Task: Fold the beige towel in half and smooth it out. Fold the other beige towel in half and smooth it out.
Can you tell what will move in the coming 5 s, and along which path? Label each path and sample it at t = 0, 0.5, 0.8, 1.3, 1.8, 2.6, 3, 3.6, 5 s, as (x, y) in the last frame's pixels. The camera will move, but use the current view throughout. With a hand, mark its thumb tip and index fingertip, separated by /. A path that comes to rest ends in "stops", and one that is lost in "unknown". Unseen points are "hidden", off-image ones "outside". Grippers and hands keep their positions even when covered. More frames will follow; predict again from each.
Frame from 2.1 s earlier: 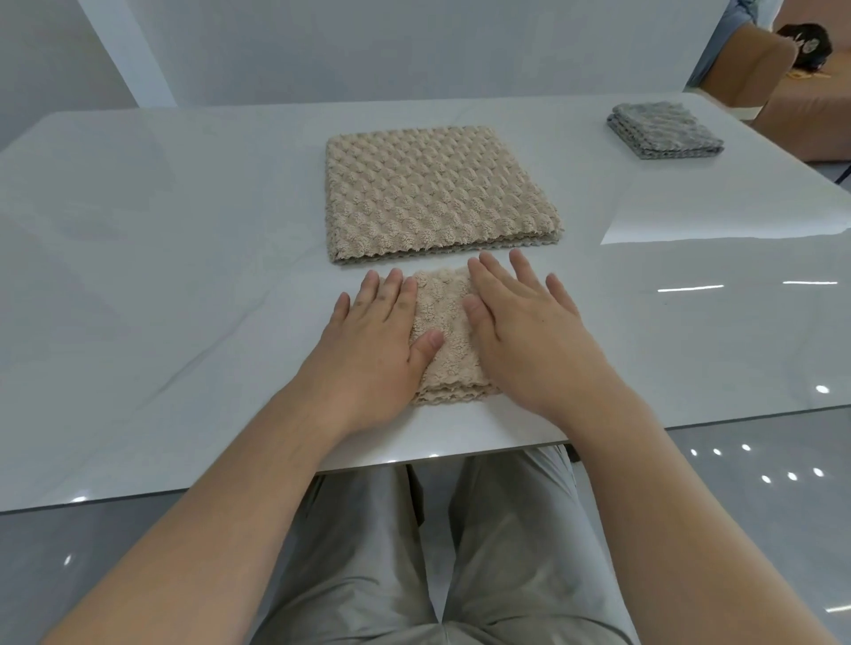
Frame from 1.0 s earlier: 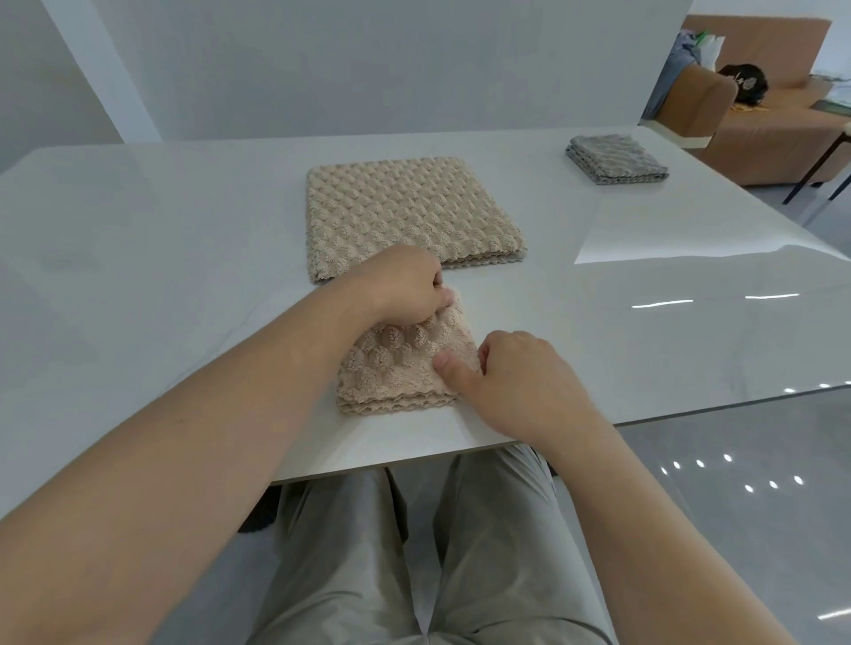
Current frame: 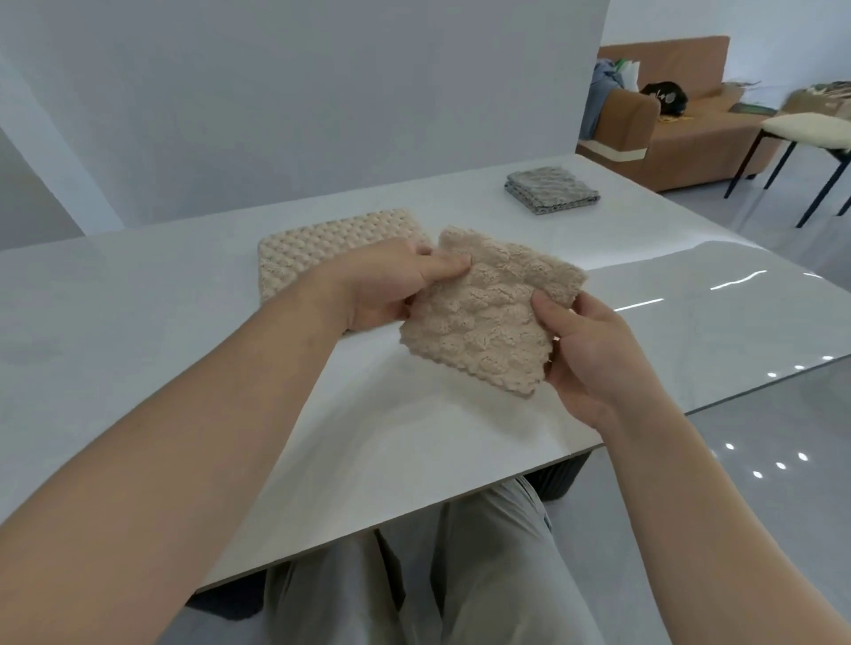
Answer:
beige knitted towel: (489, 310) (625, 273) (659, 264) (667, 267) (679, 260) stops
beige knitted towel: (335, 245) (335, 245) (335, 245) (335, 245) (335, 245) (350, 263) (345, 253) (349, 244) (380, 360)
left hand: (471, 265)/(470, 278) (583, 259)/(584, 240) (628, 240)/(647, 237) (639, 239)/(651, 242) (539, 226)/(556, 227) (356, 325)/(348, 314) (326, 292)/(334, 294) (312, 259)/(288, 285) (342, 415)/(302, 421)
right hand: (533, 298)/(525, 286) (666, 264)/(686, 270) (695, 264)/(708, 239) (691, 274)/(708, 265) (616, 237)/(626, 220) (424, 294)/(416, 293) (425, 263)/(420, 267) (414, 259)/(418, 246) (483, 379)/(510, 384)

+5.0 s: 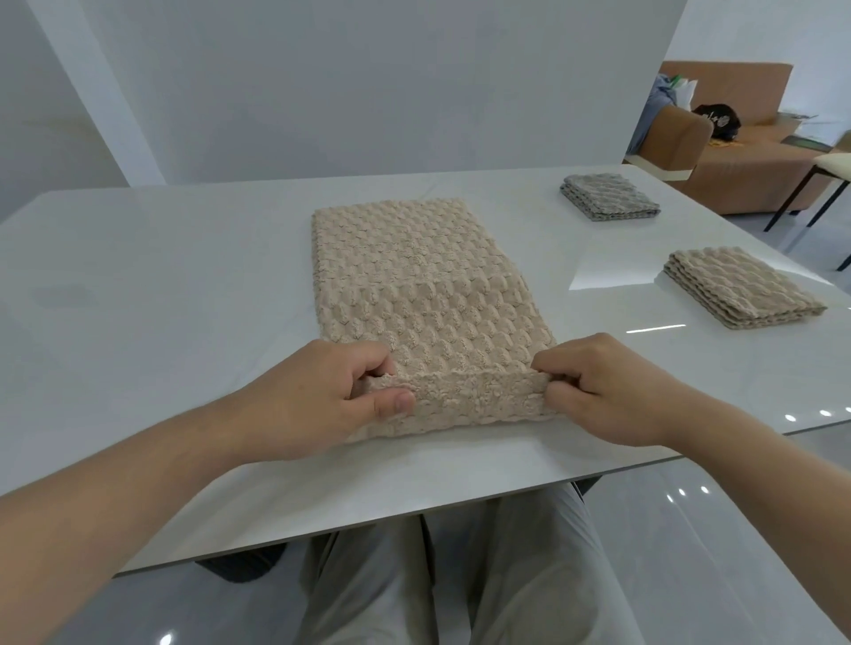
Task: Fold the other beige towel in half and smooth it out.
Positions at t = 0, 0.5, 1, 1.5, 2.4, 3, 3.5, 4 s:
beige knitted towel: (436, 346) (450, 390) (435, 366) (436, 371) (427, 354) (424, 329) (423, 352) (420, 359)
left hand: (413, 395)/(369, 395) (388, 381)/(382, 369) (355, 332)/(342, 332) (358, 337)/(352, 322) (332, 316)/(335, 301) (325, 389)/(313, 375) (388, 359)/(384, 337) (386, 365)/(355, 324)
right hand: (553, 378)/(584, 386) (549, 365)/(538, 361) (508, 309)/(506, 300) (510, 310)/(485, 291) (519, 298)/(520, 292) (540, 347)/(530, 338) (457, 345)/(452, 317) (466, 344)/(477, 310)

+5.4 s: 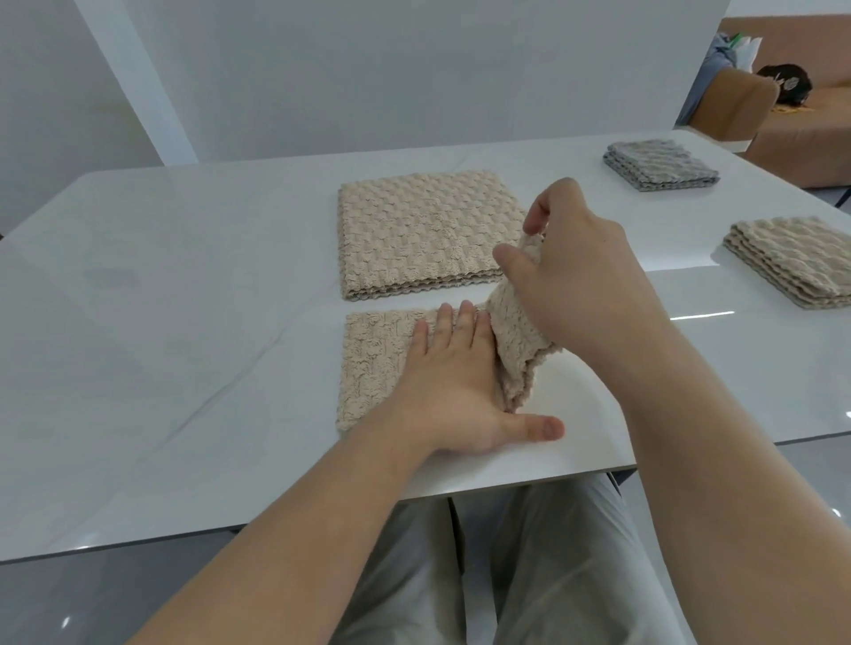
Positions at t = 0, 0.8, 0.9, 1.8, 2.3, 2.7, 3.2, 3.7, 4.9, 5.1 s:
beige knitted towel: (425, 362) (417, 340) (416, 341) (408, 363) (413, 361) (410, 360) (376, 310) (168, 265) (146, 202) (144, 202)
left hand: (566, 421)/(483, 300) (340, 345)/(336, 324) (337, 342)/(338, 324) (390, 350)/(387, 299) (387, 340)/(378, 292) (371, 346)/(339, 363) (332, 315)/(325, 317) (102, 282)/(81, 258) (96, 211)/(119, 201) (98, 213)/(114, 199)
right hand: (503, 237)/(533, 225) (354, 348)/(346, 294) (351, 353)/(343, 297) (423, 345)/(432, 306) (441, 342)/(453, 301) (449, 334)/(491, 365) (417, 275)/(442, 288) (215, 233)/(240, 223) (173, 203)/(184, 203) (168, 201)/(175, 198)

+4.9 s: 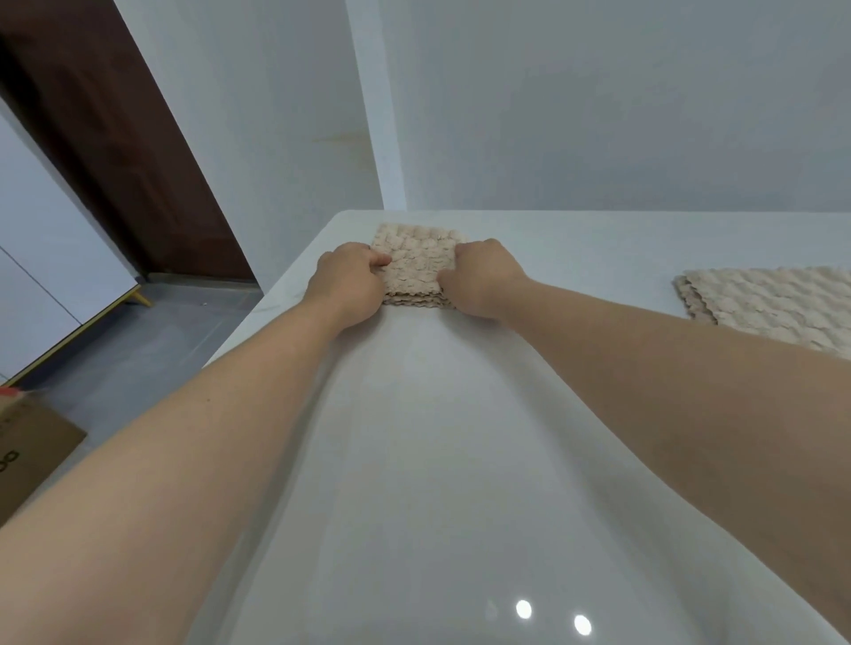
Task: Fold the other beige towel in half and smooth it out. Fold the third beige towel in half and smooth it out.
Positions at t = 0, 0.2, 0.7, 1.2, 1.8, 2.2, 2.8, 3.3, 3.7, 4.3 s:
beige knitted towel: (785, 306) (785, 306) (785, 306) (785, 306) (785, 344) (775, 333) (809, 336) (847, 483) outside (773, 524)
left hand: (369, 271)/(387, 258) (372, 276)/(384, 256) (673, 402)/(657, 361) outside outside outside outside outside unknown
right hand: (452, 271)/(457, 268) (449, 270)/(449, 262) (718, 305)/(696, 286) outside outside outside outside unknown

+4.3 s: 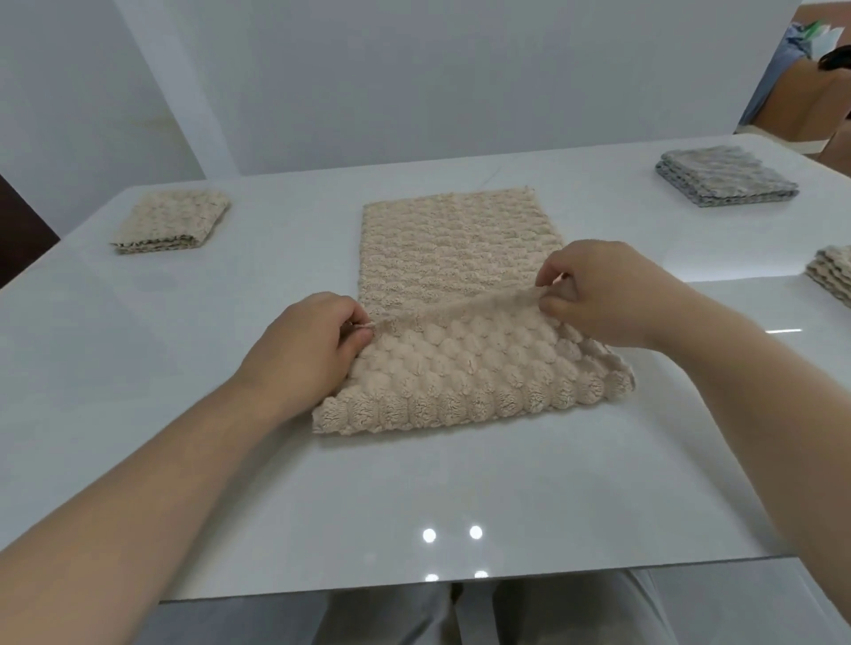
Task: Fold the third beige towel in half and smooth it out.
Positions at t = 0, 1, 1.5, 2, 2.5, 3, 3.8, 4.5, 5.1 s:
beige knitted towel: (468, 366) (447, 334) (426, 292) (443, 369) (461, 397) (451, 394) (453, 398) (451, 411) (393, 414)
left hand: (369, 328)/(366, 329) (320, 280)/(332, 281) (278, 254)/(291, 249) (308, 443)/(335, 422) (379, 411)/(395, 393) (422, 379)/(404, 329) (528, 425)/(455, 327) (604, 480)/(491, 338) (331, 376)/(338, 358)
right hand: (544, 293)/(538, 286) (557, 265)/(562, 269) (558, 231)/(556, 223) (598, 396)/(577, 382) (536, 399)/(518, 380) (468, 367)/(483, 321) (567, 345)/(621, 354) (541, 284)/(578, 324) (377, 365)/(384, 340)

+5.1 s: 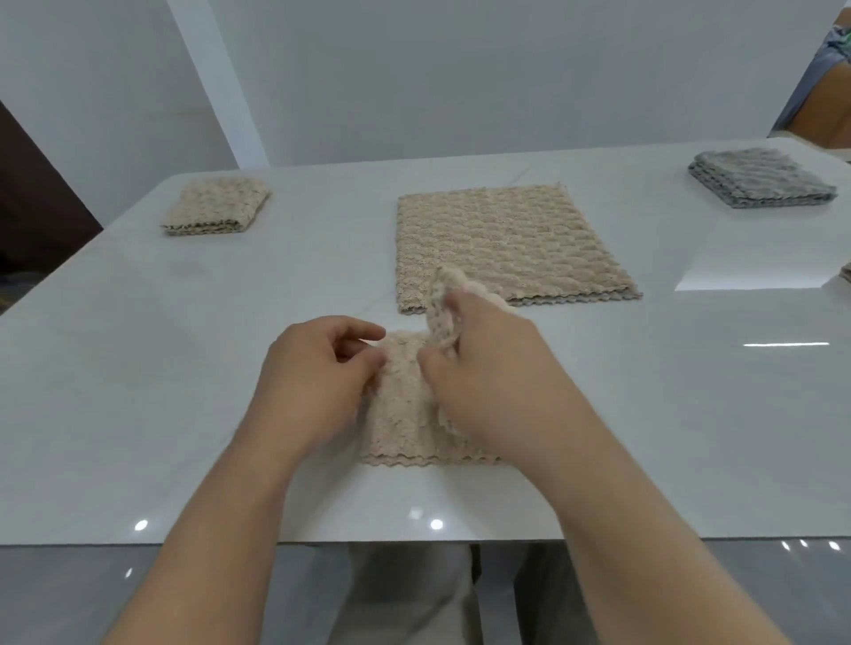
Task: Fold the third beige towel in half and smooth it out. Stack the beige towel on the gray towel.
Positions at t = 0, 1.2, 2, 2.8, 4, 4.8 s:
beige knitted towel: (428, 392) (445, 385) (449, 387) (267, 342) (129, 337) (124, 346)
left hand: (377, 351)/(384, 334) (434, 347)/(431, 305) (403, 361)/(363, 397) (227, 304)/(196, 304) (84, 340)/(104, 332) (430, 301)/(432, 310)
right hand: (427, 338)/(433, 316) (451, 359)/(469, 311) (492, 358)/(527, 383) (312, 322)/(299, 315) (170, 299)/(185, 289) (580, 289)/(566, 287)

